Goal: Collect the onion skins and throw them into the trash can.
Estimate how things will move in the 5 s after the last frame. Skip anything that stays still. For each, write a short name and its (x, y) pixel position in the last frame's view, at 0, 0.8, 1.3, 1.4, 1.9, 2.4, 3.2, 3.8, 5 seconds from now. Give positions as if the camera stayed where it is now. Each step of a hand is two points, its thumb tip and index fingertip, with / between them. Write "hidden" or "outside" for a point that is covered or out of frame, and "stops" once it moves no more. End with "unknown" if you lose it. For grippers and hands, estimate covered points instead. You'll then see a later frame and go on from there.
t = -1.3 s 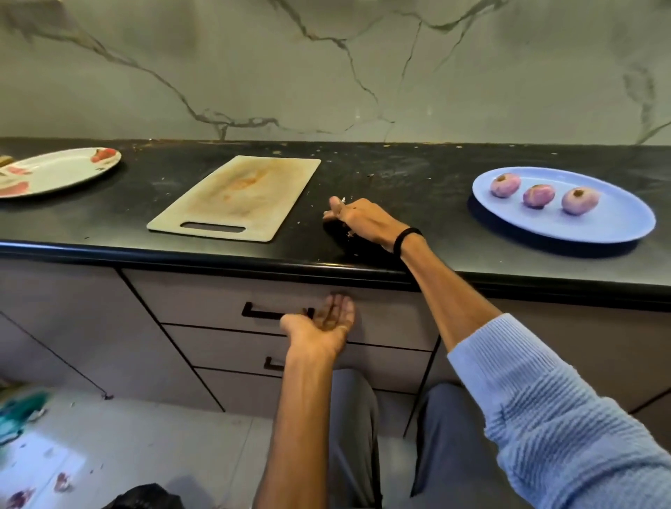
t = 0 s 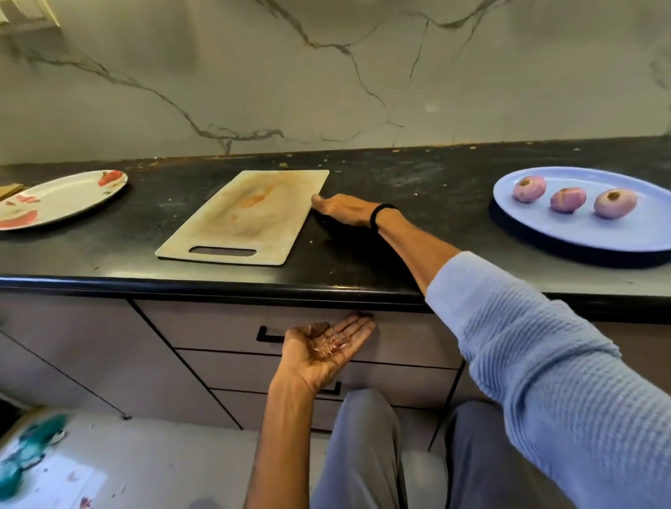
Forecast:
bunch of onion skin scraps: (329, 344) (326, 338) (287, 353) (268, 368) outside hidden hidden hidden hidden
left hand: (332, 329)/(363, 324) (321, 323)/(355, 320) (278, 341)/(306, 324) (257, 355)/(282, 333) outside/(118, 495) outside outside (197, 251)/(207, 245) (209, 221)/(182, 237)
right hand: (313, 201)/(323, 214) (310, 236)/(317, 244) (320, 301)/(298, 302) (309, 324)/(289, 322) (157, 468)/(133, 483) outside (158, 455)/(142, 477) (309, 224)/(302, 219) (288, 169)/(315, 165)

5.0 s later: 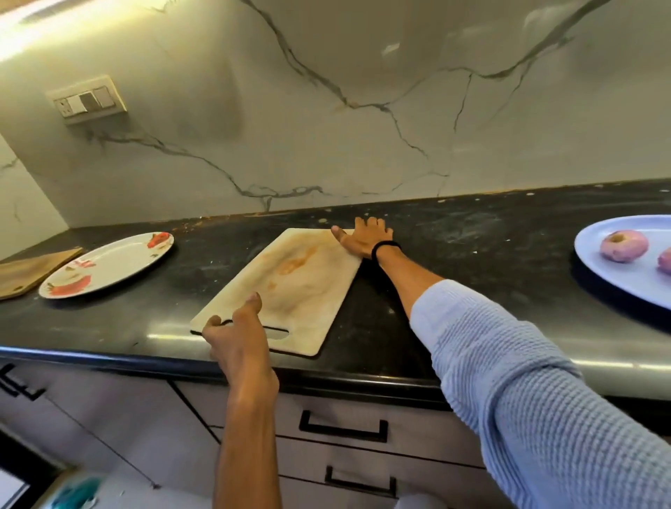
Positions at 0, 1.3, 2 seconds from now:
stained white plastic cutting board: (290, 283) (439, 281) (433, 283)
left hand: (255, 297)/(226, 311) (351, 233)/(347, 246) (636, 266)/(625, 216)
right hand: (334, 229)/(360, 222) (568, 286)/(579, 293) (660, 272)/outside

